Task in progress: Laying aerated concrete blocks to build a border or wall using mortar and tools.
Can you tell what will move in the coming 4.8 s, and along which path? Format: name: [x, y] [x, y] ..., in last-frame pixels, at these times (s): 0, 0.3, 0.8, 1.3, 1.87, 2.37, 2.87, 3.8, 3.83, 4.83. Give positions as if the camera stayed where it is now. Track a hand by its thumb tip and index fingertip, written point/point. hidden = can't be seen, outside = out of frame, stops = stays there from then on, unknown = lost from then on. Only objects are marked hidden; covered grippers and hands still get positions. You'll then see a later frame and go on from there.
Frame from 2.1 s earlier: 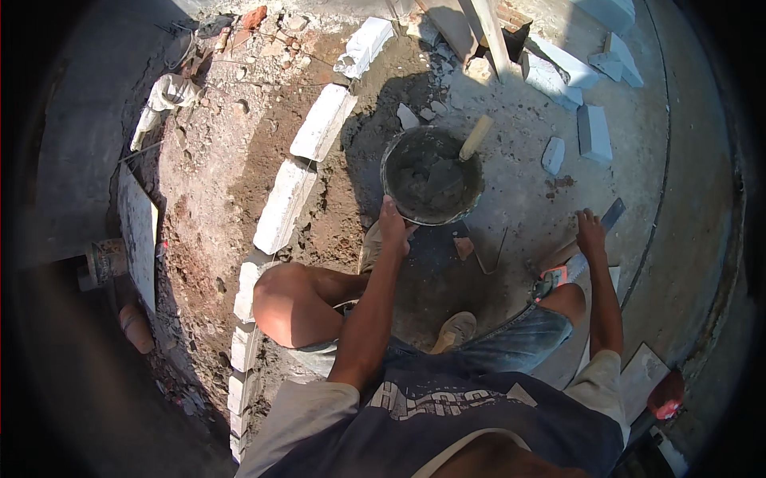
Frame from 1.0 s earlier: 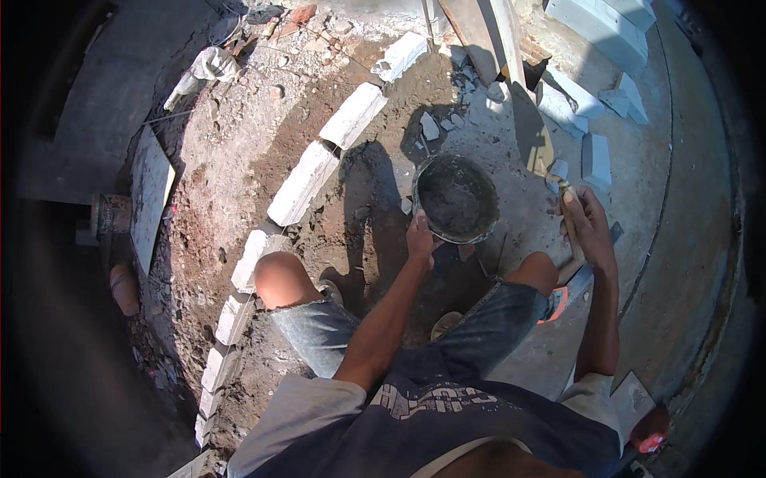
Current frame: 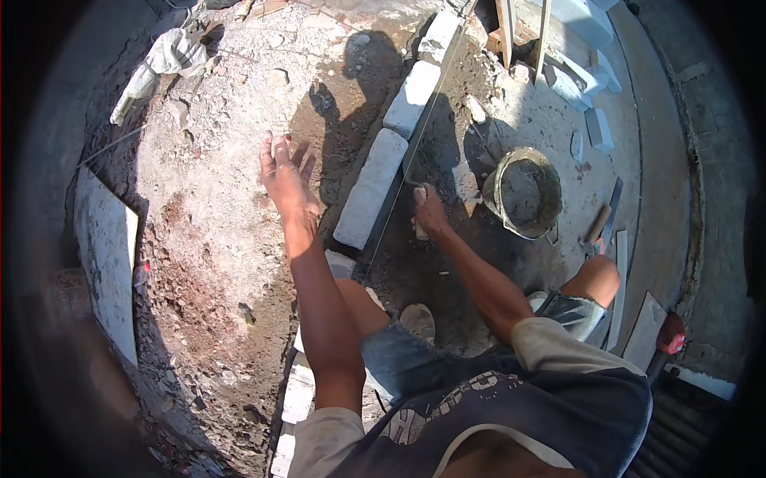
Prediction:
black mortar bucket: [523, 192] [523, 192] [523, 192] [523, 192] [527, 194] [541, 202] [528, 193] [540, 198] [542, 200] [533, 201]
steel trowel with wooden handle: [416, 182] [438, 191] [395, 195] [563, 194] [525, 223] [532, 234] [540, 236] [571, 192] [569, 197] [554, 242]
left hand: [280, 139]/[271, 134] [353, 105]/[340, 91] [369, 134]/[360, 124] [480, 128]/[462, 111] [484, 189]/[476, 172] [502, 197]/[498, 181] [489, 190]/[483, 174] [510, 197]/[507, 179] [512, 198]/[509, 179] [502, 200]/[500, 183]
right hand: [416, 188]/[420, 184] [436, 200]/[434, 198] [395, 202]/[403, 198] [547, 230]/[555, 215] [547, 243]/[543, 232] [542, 265]/[539, 246] [549, 235]/[538, 249] [573, 213]/[583, 215] [567, 221]/[577, 222] [558, 254]/[566, 260]

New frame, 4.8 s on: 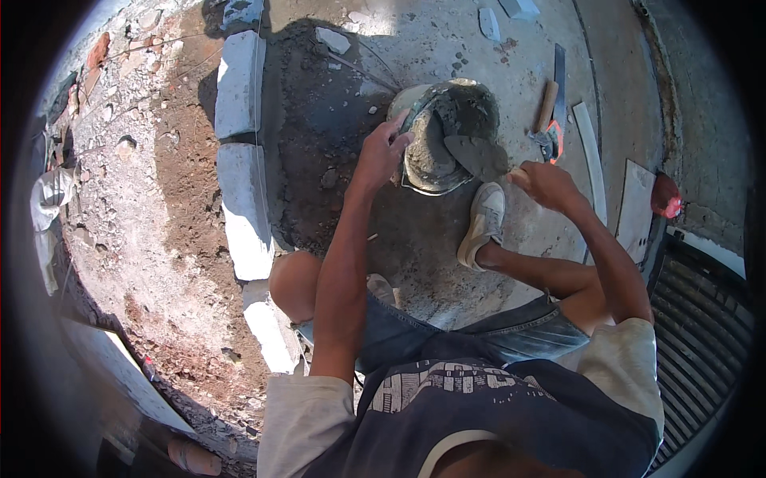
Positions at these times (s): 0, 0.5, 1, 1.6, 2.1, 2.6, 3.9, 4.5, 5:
black mortar bucket: [445, 135] [452, 137] [422, 119] stops
steel trowel with wooden handle: [497, 167] [452, 174] [436, 164] [245, 131] [280, 108] [277, 147] [268, 120] [306, 126] [297, 230]
left hand: [412, 138]/[405, 115] [415, 136]/[409, 112] [235, 88]/[233, 76] [192, 115]/[222, 105] [215, 132]/[229, 127] [189, 145]/[210, 129] [198, 130]/[225, 122] [197, 132]/[221, 145] [200, 136]/[228, 132]
right hand: [507, 178]/[521, 179] [464, 189]/[464, 188] [442, 196]/[445, 182] [257, 180]/[271, 154] [295, 168]/[302, 137] [307, 188]/[309, 171] [304, 166]/[303, 150] [322, 177]/[326, 165] [311, 218]/[312, 242]

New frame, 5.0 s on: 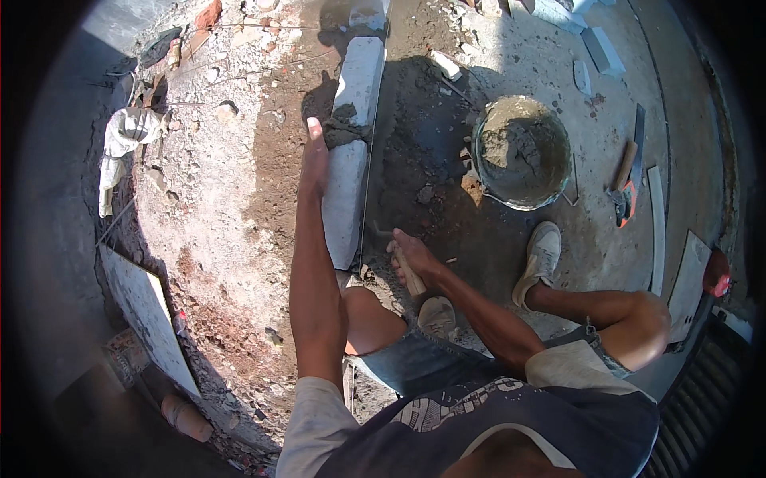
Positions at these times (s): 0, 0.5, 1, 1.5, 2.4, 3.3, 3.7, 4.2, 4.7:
steel trowel with wooden handle: [381, 233] [382, 216] [443, 174] [470, 156] [395, 210] [415, 190] [426, 261] [677, 209] [540, 248]
left hand: [313, 117]/[336, 123] [319, 114]/[341, 121] [296, 121]/[328, 122] unknown
right hand: [398, 225]/[392, 248] [399, 209]/[389, 229] [459, 198]/[468, 185] [482, 189]/[491, 174] [417, 222]/[424, 207] [432, 192]/[426, 202] [441, 271]/[440, 268] [660, 254]/[663, 218] [542, 259]/[548, 254]

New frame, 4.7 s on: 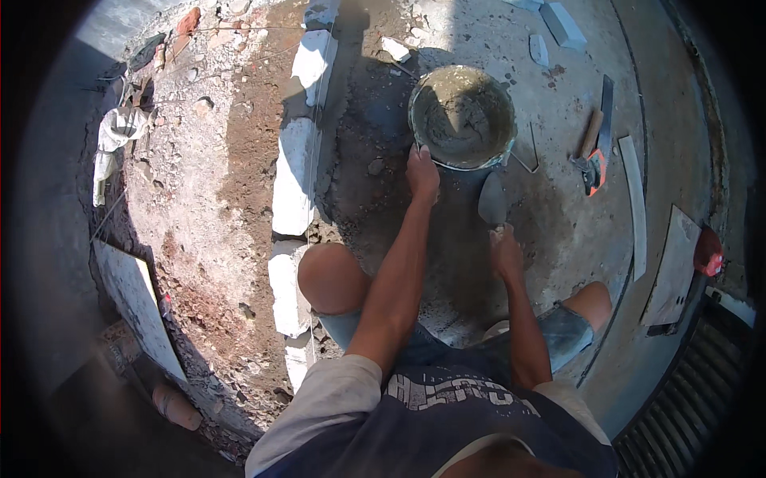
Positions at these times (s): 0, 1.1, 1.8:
black mortar bucket: [462, 118] [443, 260] [437, 271]
steel trowel with wooden handle: [494, 215] [503, 193] [455, 273]
left hand: [419, 143]/[406, 140] [395, 234]/[393, 233] [411, 223]/[410, 220]
right hand: [497, 226]/[504, 222] [516, 229]/[520, 215] [473, 302]/[474, 291]

